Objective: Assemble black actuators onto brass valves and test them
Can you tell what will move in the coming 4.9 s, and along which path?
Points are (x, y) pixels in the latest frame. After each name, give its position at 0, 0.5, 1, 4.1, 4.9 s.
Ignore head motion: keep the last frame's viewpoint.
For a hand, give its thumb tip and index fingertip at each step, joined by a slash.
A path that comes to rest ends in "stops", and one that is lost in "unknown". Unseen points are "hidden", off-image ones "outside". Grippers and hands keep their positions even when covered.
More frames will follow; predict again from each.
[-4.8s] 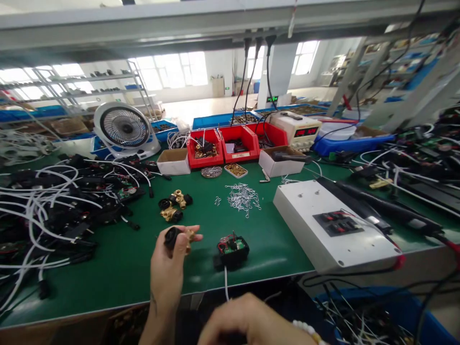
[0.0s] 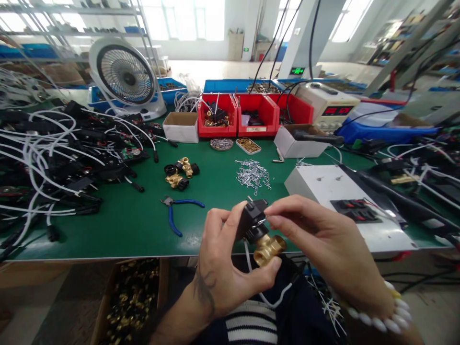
brass valve with black collar: (267, 249) (269, 253) (260, 238) stops
left hand: (270, 256)/(248, 202) (270, 261)/(253, 204) (259, 241)/(250, 205) stops
right hand: (268, 215)/(264, 216) (270, 219)/(265, 224) (278, 169)/(280, 161) unknown

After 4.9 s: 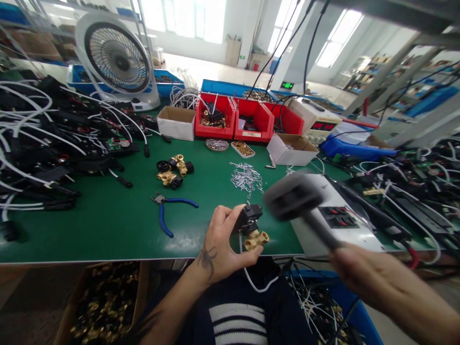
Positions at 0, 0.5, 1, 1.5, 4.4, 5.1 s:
black actuator with white cable: (248, 218) (247, 217) (247, 227) (249, 230) (243, 220) (247, 219)
black rubber mallet: (302, 205) (294, 198) (247, 209) (250, 214) (274, 225) (295, 217)
left hand: (257, 246)/(248, 207) (258, 244)/(245, 207) (255, 245)/(245, 225) (257, 248)/(248, 225) (260, 245)/(249, 205) (260, 245)/(248, 204)
right hand: (331, 252)/(336, 278) (298, 252)/(297, 254) (266, 244)/(254, 227) (263, 250)/(250, 228) (316, 252)/(329, 273) (317, 246)/(326, 268)

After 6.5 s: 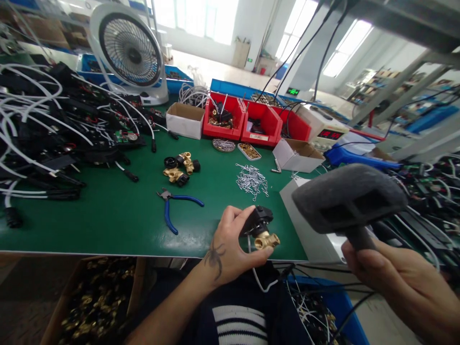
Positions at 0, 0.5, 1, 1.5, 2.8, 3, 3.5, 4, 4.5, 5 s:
brass valve with black collar: (265, 241) (263, 245) (258, 238) (286, 265) (312, 275) (304, 278) (297, 276) (302, 284) (311, 295) (316, 301)
black actuator with white cable: (257, 220) (250, 224) (245, 217) (270, 227) (300, 233) (289, 232) (284, 230) (287, 237) (299, 249) (301, 255)
metal retaining clip: hidden hidden hidden (271, 246) (298, 250) (288, 254) (286, 253) (290, 261) (312, 282) (320, 288)
black rubber mallet: (352, 209) (282, 228) (301, 190) (232, 204) stops
left hand: (269, 250)/(259, 208) (269, 249)/(261, 210) (260, 242)/(242, 209) (285, 265)/(276, 234) (288, 250)/(287, 228) (278, 229)/(276, 218) (282, 228)/(274, 219) (289, 235)/(275, 220) (311, 267)/(283, 227) (313, 279)/(289, 229)
right hand: (330, 244)/(331, 268) (315, 255)/(328, 273) (305, 233)/(297, 231) (287, 226)/(269, 199) (311, 244)/(301, 216) (316, 251)/(294, 212) (309, 189)/(304, 187) (309, 184)/(306, 189) (308, 187)/(306, 189) (310, 183)/(307, 188)

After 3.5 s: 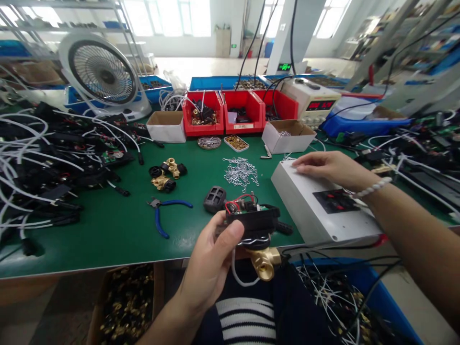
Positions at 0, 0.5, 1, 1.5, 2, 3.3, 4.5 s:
brass valve with black collar: (264, 262) (267, 269) (270, 280) (271, 285) (266, 269) (260, 266) (262, 285)
black actuator with white cable: (252, 218) (253, 225) (261, 236) (260, 241) (251, 225) (249, 222) (251, 230)
metal retaining clip: (254, 241) (257, 249) (272, 266) (276, 272) (255, 248) (248, 242) (248, 257)
left hand: (242, 217)/(247, 209) (246, 223)/(248, 209) (266, 252)/(251, 216) (270, 264)/(251, 217) (234, 220)/(245, 209) (222, 215)/(248, 215) (218, 217)/(248, 212)
right hand: (291, 170)/(291, 169) (290, 165)/(293, 170) (291, 168)/(294, 170) (292, 163)/(294, 169) (292, 160)/(301, 173) (299, 161)/(303, 172) (293, 156)/(301, 171)

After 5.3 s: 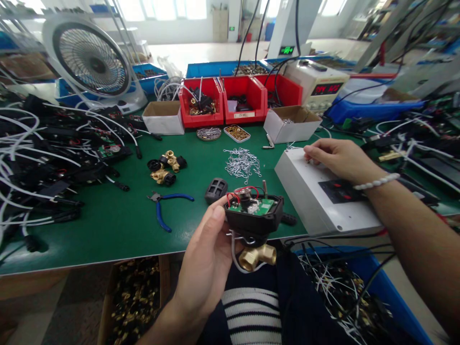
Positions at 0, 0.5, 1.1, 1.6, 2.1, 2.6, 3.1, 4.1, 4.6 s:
brass valve with black collar: (257, 257) (244, 256) (240, 244) (239, 247) (225, 293) (226, 294) (225, 282) (223, 275) (243, 254)
black actuator with white cable: (254, 213) (243, 215) (236, 205) (236, 207) (221, 244) (225, 246) (223, 233) (221, 226) (236, 212)
left hand: (220, 203)/(238, 194) (217, 207)/(243, 208) (212, 205)/(239, 199) (217, 203)/(240, 203) (222, 212)/(262, 207) (218, 205)/(268, 213) (223, 219)/(261, 212) (223, 209)/(254, 211) (212, 207)/(247, 202)
right hand: (298, 147)/(306, 160) (297, 151)/(306, 159) (297, 152)/(305, 159) (296, 152)/(306, 159) (294, 155)/(302, 156) (294, 153)/(304, 158) (296, 153)/(305, 158) (294, 148)/(308, 160) (316, 135)/(317, 138)

